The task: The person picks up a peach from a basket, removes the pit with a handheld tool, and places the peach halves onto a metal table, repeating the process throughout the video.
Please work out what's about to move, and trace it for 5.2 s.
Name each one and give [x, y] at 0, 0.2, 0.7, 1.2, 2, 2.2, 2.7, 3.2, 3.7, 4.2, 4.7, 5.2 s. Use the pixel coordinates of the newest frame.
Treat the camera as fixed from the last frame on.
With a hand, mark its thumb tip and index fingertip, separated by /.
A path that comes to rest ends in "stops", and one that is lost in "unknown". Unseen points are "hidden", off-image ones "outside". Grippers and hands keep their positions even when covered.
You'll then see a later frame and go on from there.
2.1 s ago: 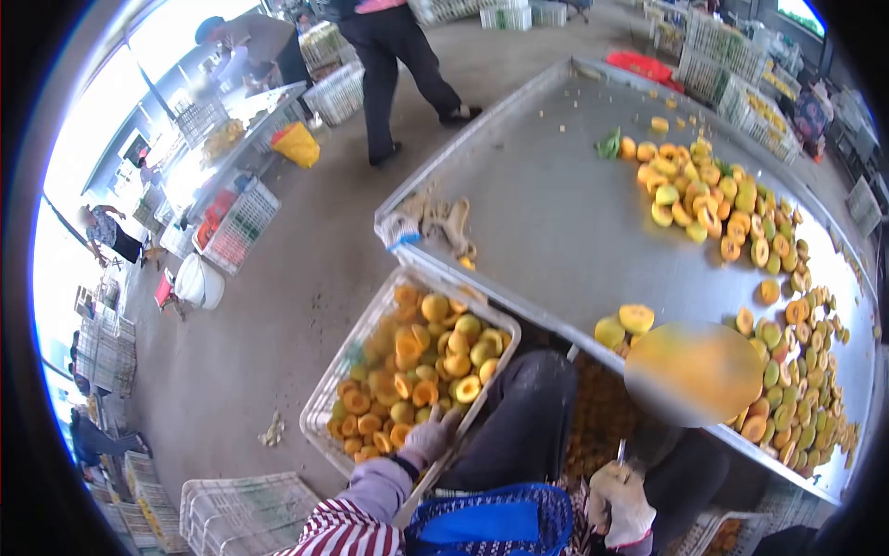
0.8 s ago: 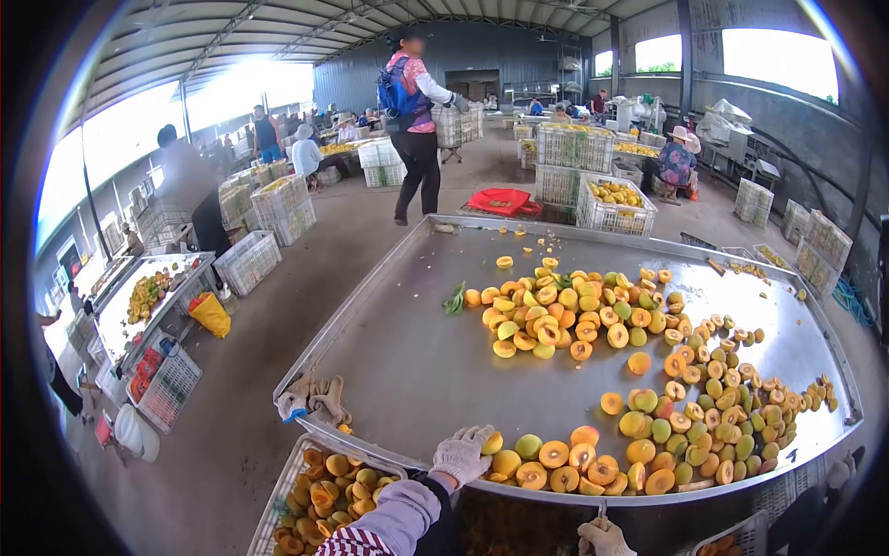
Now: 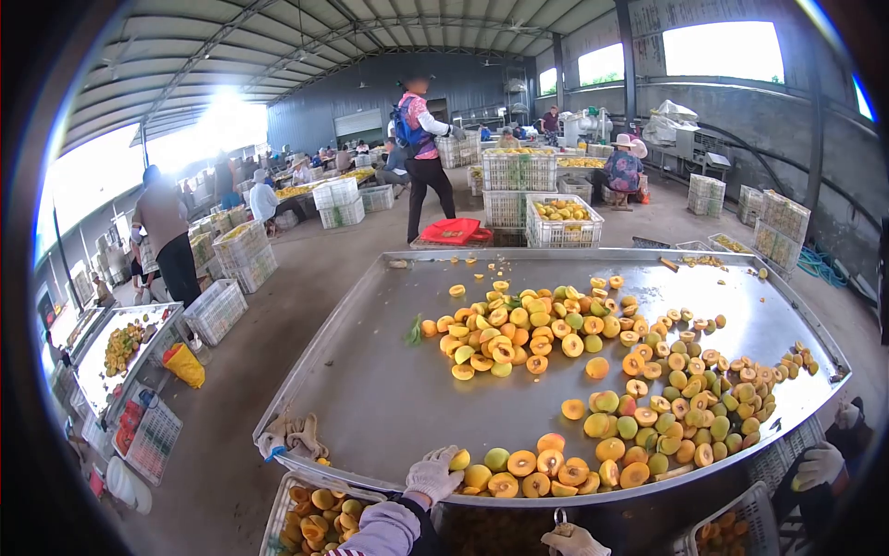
metal loop pitting tool: [560, 520] [560, 520] [557, 524] [556, 524] [551, 525] [548, 526] [537, 536] [570, 519] [589, 516] [559, 542] [544, 545] [544, 548]
yellow peach half: [458, 459] [458, 460] [458, 460] [459, 458] [423, 442] [414, 452] [466, 498] [535, 531] [543, 547] [529, 514] [534, 529] [535, 532]
left hand: [462, 474]/[453, 448] [462, 475]/[453, 449] [462, 474]/[453, 448] [462, 474]/[454, 449] [431, 450]/[428, 442] [423, 464]/[421, 451] [471, 513]/[477, 499] [528, 548]/[546, 516] [546, 545]/[550, 523] [528, 509]/[533, 490] [521, 518]/[534, 498] [524, 520]/[539, 501]
right hand: [547, 532]/[554, 542] [548, 533]/[554, 543] [545, 536]/[548, 546] [544, 539]/[549, 548] [541, 540]/[549, 538] [538, 542]/[550, 534] [534, 552]/[543, 546] [555, 531]/[550, 525] [576, 525]/[574, 518] outside/[548, 555] outside/[543, 555] outside

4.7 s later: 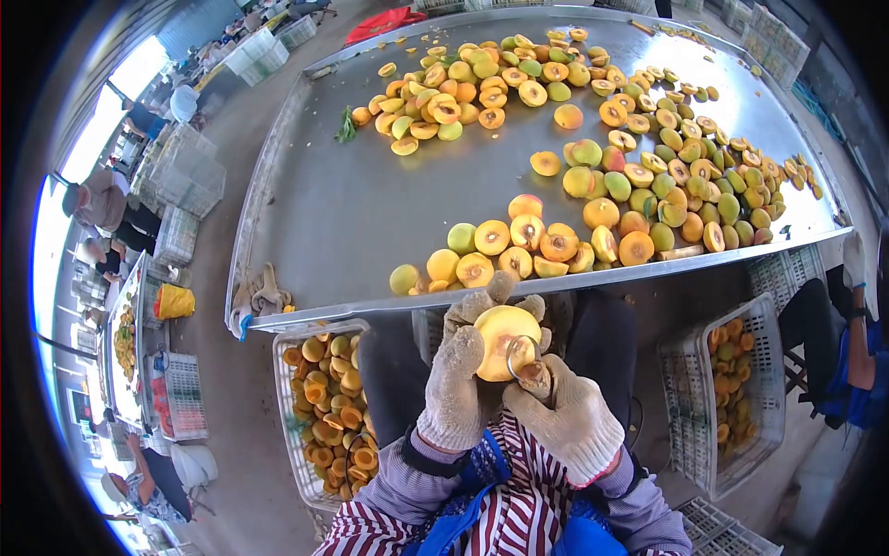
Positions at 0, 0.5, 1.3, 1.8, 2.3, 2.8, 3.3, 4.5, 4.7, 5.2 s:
metal loop pitting tool: [526, 366] [528, 369] [554, 400] [564, 422] [549, 436] [548, 434] [550, 391] [523, 370] [520, 366] [527, 389]
yellow peach half: [506, 342] [509, 346] [549, 369] [574, 387] [572, 402] [569, 396] [387, 352] hidden hidden hidden
orange peach half: [474, 270] [474, 270] [474, 270] [474, 270] [474, 270] [474, 270] [474, 270] [493, 322] [503, 335] [531, 356]
left hand: [471, 331]/[494, 289] [474, 334]/[503, 294] [548, 379]/[553, 326] [574, 397]/[598, 354] [561, 407]/[586, 383] [566, 410]/[592, 378] [366, 327]/[384, 320] [480, 301]/[500, 264] [477, 307]/[510, 277] [524, 321]/[550, 329]
right hand: [510, 396]/[529, 382] [509, 399]/[525, 383] [518, 419]/[520, 431] [551, 440]/[556, 458] [550, 453]/[541, 470] [565, 449]/[553, 468] [538, 431]/[549, 444] [496, 393]/[509, 389] [495, 391]/[509, 383] [497, 412]/[507, 431]

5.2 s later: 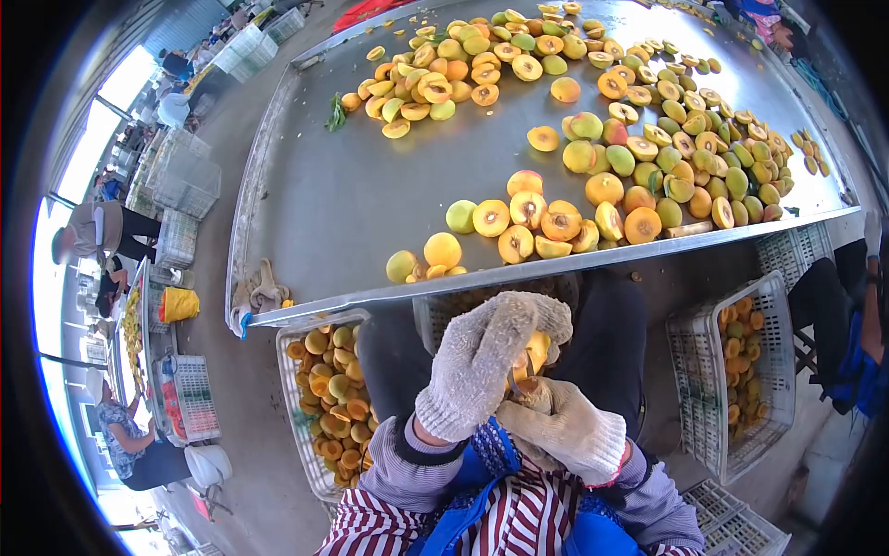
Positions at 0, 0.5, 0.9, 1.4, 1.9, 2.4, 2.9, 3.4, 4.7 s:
metal loop pitting tool: [529, 385] [549, 422] [522, 414] [523, 373] [518, 354] [501, 362] [511, 340] [512, 368] [515, 423]
orange peach half: [531, 352] [532, 370] [532, 384] [357, 342] [434, 343] hidden hidden hidden hidden
yellow peach half: [442, 250] [442, 250] [442, 250] [442, 250] [442, 250] [438, 250] [467, 287] [498, 340] [520, 372]
left hand: [522, 314]/[552, 319] [562, 387]/[566, 354] [499, 326]/[556, 343] [343, 316]/[356, 298] [417, 318]/[422, 298] [438, 260]/[422, 232] [429, 249]/[487, 244] [474, 307]/[521, 302] [493, 318]/[558, 328]
right hand: [497, 411]/[509, 430] [512, 440]/[522, 460] [529, 457]/[507, 462] [506, 410]/[518, 424] [495, 382]/[504, 375] [489, 391]/[495, 379] [493, 370]/[511, 358] [490, 394]/[511, 378] [523, 479]/[515, 486]

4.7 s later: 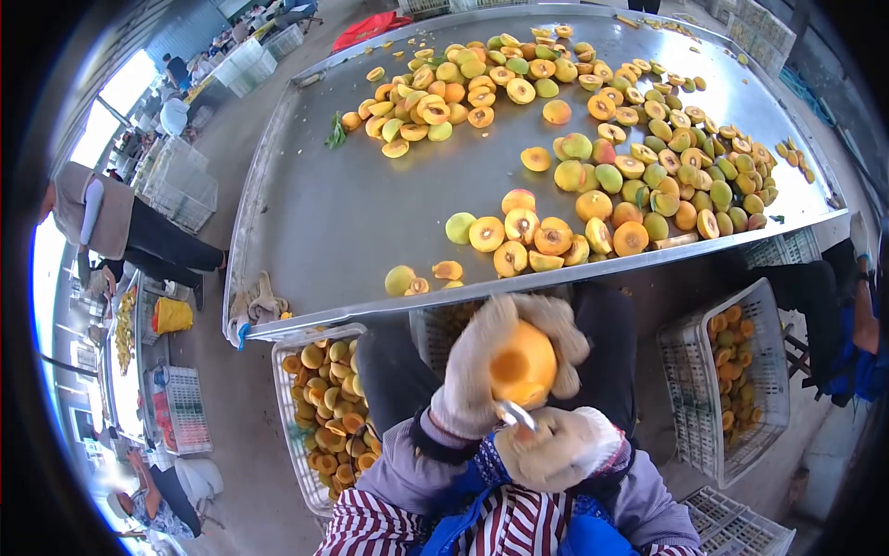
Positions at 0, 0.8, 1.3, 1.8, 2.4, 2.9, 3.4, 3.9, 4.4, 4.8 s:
metal loop pitting tool: [517, 417] [492, 374] [473, 349] [484, 369] [507, 369] [518, 426] [531, 385] [520, 364] [566, 321] [580, 301]
greenish-yellow peach half: [400, 281] [399, 264] [428, 309] [464, 340] [488, 340] [420, 336] [381, 333] hidden hidden hidden
small peach scraps: [436, 277] [436, 277] [436, 277] [436, 277] [436, 277] [436, 277] [436, 277] [464, 273] [475, 270] hidden
left hand: [497, 312]/[555, 322] [408, 272]/[395, 250] [392, 267]/[451, 265] [436, 301]/[484, 301] [457, 327]/[516, 297] [528, 362]/[547, 358] [370, 306]/[383, 305] [461, 272]/[451, 268] [478, 303]/[481, 294] [508, 270]/[493, 268]
right hand: [526, 471]/[519, 479] [471, 405]/[485, 413] [450, 373]/[474, 369] [455, 394]/[469, 390] [483, 408]/[504, 424] [504, 444]/[512, 462] [523, 429]/[527, 438] [508, 398]/[528, 412] [546, 347]/[559, 359] [561, 325]/[568, 336]

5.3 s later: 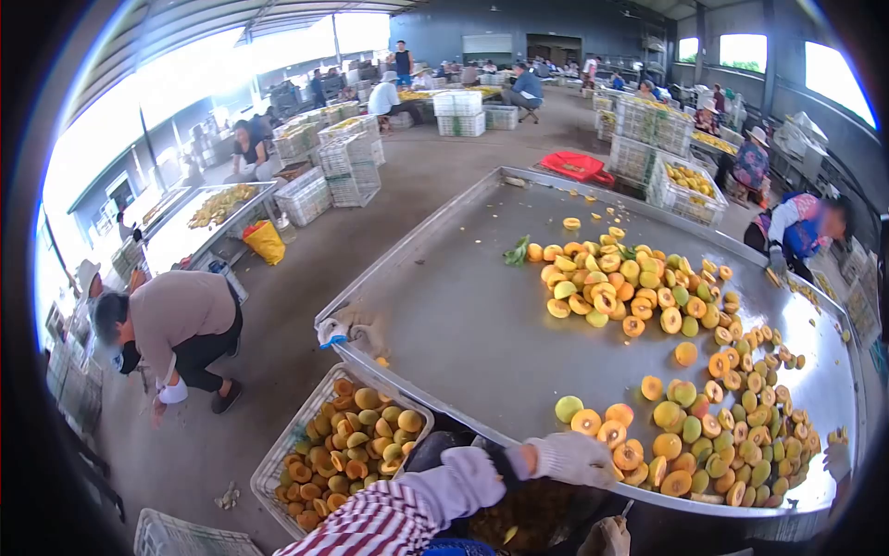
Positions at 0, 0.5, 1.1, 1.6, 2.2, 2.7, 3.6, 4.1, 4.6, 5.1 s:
metal loop pitting tool: [624, 513] [632, 508] [633, 507] [603, 530] [578, 539] [588, 551] outside outside [548, 543] [576, 523]
orange peach half: [628, 455] [623, 473] [613, 506] [582, 500] [592, 525] [610, 527] [593, 550] [603, 536] hidden hidden
yellow peach half: [586, 423] [586, 423] [586, 423] [586, 423] [586, 423] [586, 423] [586, 423] [586, 423] [586, 423] [544, 409]
left hand: [606, 480]/[602, 471] [611, 459]/[608, 448] [616, 500]/[629, 486] [583, 482]/[598, 476] [584, 508]/[607, 500] [623, 541]/[633, 514] outside/[633, 547] [618, 526]/[628, 523] [456, 428]/[455, 414] [539, 426]/[550, 406]
right hand: [609, 517]/[598, 534] [617, 514]/[606, 533] [609, 516]/[602, 511] [581, 539]/[581, 537] [555, 553]/[570, 548] [562, 555]/[562, 550] outside outside outside [554, 534]/[553, 544]

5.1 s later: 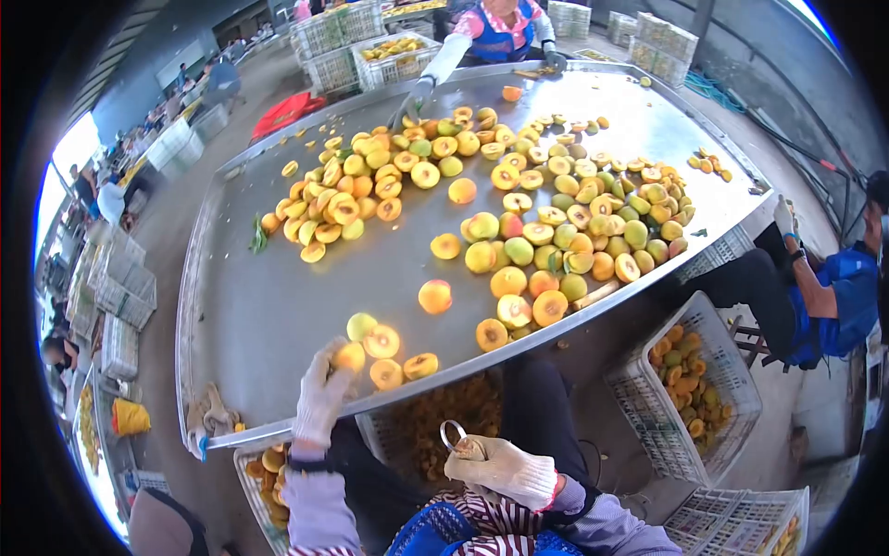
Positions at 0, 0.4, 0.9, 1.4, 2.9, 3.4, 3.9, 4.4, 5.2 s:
metal loop pitting tool: [458, 441] [450, 441] [446, 464] [447, 469] [465, 469] [459, 468] [481, 493] [465, 485] [481, 495]
yellow peach half: [349, 357] [425, 442] [404, 442] [429, 457] [430, 451] [437, 462] [462, 468] [460, 463] [481, 469]
left hand: [351, 377]/[349, 351] [406, 456]/[412, 402] [358, 426]/[407, 400] [394, 456]/[423, 416] [394, 438]/[429, 408] [407, 464]/[421, 415] [449, 483]/[452, 434] [452, 464]/[468, 431] [472, 466]/[483, 431]
right hand: [446, 468]/[460, 473] [431, 467]/[434, 452] [434, 491]/[448, 477] [432, 497]/[444, 485] [449, 499]/[459, 491] [443, 495]/[449, 478] [456, 516]/[472, 525] [443, 501]/[460, 503] [462, 523]/[476, 531]

